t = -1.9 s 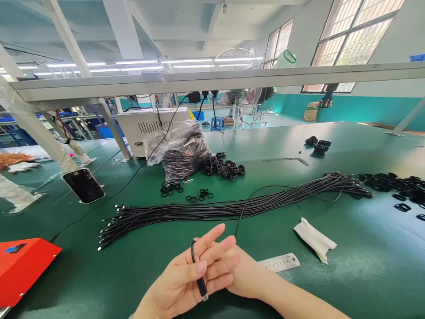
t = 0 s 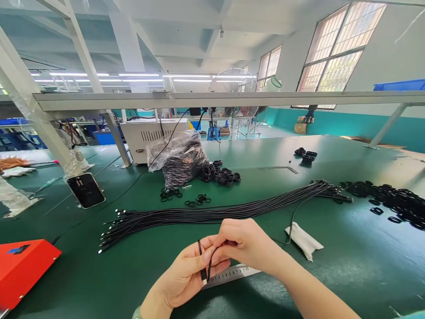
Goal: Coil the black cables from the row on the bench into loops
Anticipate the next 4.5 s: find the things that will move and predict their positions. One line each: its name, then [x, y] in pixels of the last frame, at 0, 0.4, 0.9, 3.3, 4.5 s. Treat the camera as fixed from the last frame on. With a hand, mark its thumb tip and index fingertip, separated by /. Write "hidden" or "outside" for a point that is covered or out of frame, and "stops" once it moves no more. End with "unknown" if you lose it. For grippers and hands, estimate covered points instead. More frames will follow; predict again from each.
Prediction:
black cable: [209, 263] [204, 261] [174, 262] [159, 308] [168, 312]
left hand: [212, 250]/[223, 236] [220, 271]/[232, 258] [188, 256]/[199, 227] [171, 286]/[184, 256] [175, 279]/[186, 257]
right hand: [215, 247]/[218, 250] [209, 242]/[211, 242] unknown

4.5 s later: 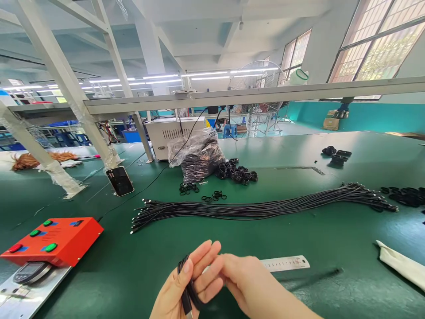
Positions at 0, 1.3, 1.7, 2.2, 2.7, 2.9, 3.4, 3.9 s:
black cable: [188, 287] [198, 293] [193, 267] [211, 270] [215, 227] [221, 232] [220, 233] [221, 235]
left hand: [194, 261]/[203, 244] [198, 265]/[214, 252] [184, 245]/[193, 226] [219, 265]/[233, 278] [220, 213]/[224, 206] [226, 226]/[229, 220] [231, 231]/[239, 232] [217, 222]/[233, 238]

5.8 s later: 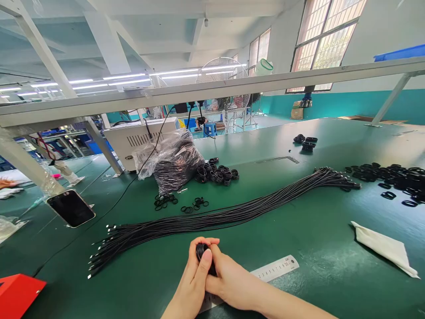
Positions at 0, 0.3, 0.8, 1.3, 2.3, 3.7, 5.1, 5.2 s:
black cable: [204, 256] [199, 256] [204, 261] [205, 263] [203, 261] [208, 264] [202, 253] [193, 248]
left hand: [205, 246]/[210, 241] [194, 235]/[199, 236] [204, 242]/[207, 243] [206, 244]/[209, 239] [199, 239]/[202, 241] [212, 269]/[217, 258] [211, 252]/[208, 258] [207, 242]/[202, 256]

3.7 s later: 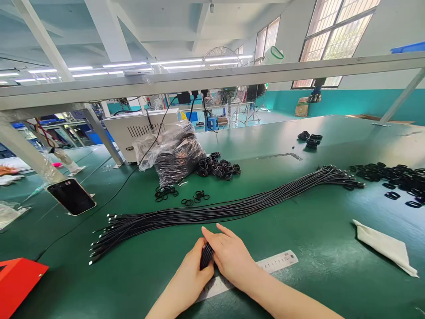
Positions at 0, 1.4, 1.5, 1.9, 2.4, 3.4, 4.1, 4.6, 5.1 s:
black cable: [207, 255] [201, 245] [193, 240] [184, 236] [195, 243] [198, 243] [197, 243] [201, 247] [200, 251]
small black elastic band: hidden hidden hidden [204, 208] [205, 240] [218, 235] [202, 248] [207, 248] hidden
left hand: [211, 261]/[216, 250] [211, 244]/[207, 250] [206, 235]/[201, 248] [197, 226]/[200, 230] [209, 235]/[208, 243] [206, 241]/[205, 246] [207, 243]/[205, 249] [212, 247]/[211, 237] [215, 256]/[217, 260]
right hand: [216, 246]/[200, 227] [209, 240]/[196, 224] [205, 218]/[197, 208] [203, 207]/[207, 212] [205, 238]/[213, 242] [214, 243]/[209, 233] [206, 253]/[210, 254] [211, 245]/[217, 250] [207, 247]/[206, 254]

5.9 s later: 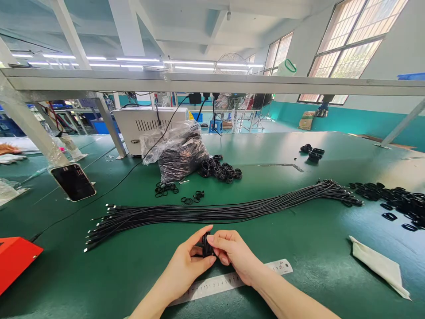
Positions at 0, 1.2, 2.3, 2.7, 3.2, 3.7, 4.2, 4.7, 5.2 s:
black cable: [207, 245] [209, 244] [209, 243] [210, 245] [210, 246] [208, 245] [204, 244] [203, 247] [203, 254]
left hand: [216, 254]/[211, 225] [214, 259]/[211, 223] [213, 261]/[210, 222] [212, 262]/[212, 223] [211, 262]/[211, 227] [212, 260]/[210, 228] [209, 250]/[206, 224] [206, 240]/[212, 231] [199, 231]/[210, 234]
right hand: [209, 231]/[218, 249] [208, 244]/[221, 249] [211, 242]/[223, 244] [212, 243]/[222, 247] [208, 246]/[220, 247] [206, 248]/[217, 248] [201, 276]/[201, 220] [200, 273]/[200, 224] [201, 278]/[195, 231]

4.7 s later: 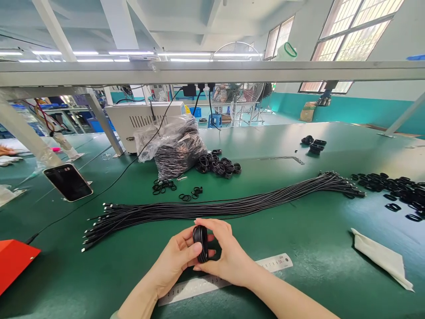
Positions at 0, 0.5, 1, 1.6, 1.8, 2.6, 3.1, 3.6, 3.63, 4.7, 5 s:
black cable: [201, 244] [201, 251] [199, 238] [198, 238] [194, 234] [204, 242] [207, 243] [207, 247] [207, 248] [213, 247] [211, 246]
white tissue: [381, 256] [381, 256] [381, 256] [381, 256] [381, 256] [242, 249] [220, 248] [265, 239] [277, 236] [330, 249] [330, 249]
left hand: [203, 238]/[210, 227] [196, 229]/[208, 231] [206, 246]/[202, 222] [209, 246]/[202, 224] [205, 240]/[198, 221] [213, 250]/[208, 228] [216, 253]/[212, 231] [211, 251]/[213, 228] [209, 249]/[213, 226] [221, 261]/[219, 231] [219, 258]/[216, 229]
right hand: [199, 269]/[197, 221] [200, 274]/[193, 228] [204, 263]/[200, 219] [205, 239]/[206, 241] [223, 225]/[220, 221] [244, 228]/[236, 224] [232, 243]/[215, 240] [276, 225]/[261, 222] [286, 221]/[271, 221] [214, 251]/[227, 256] [219, 238]/[222, 246]

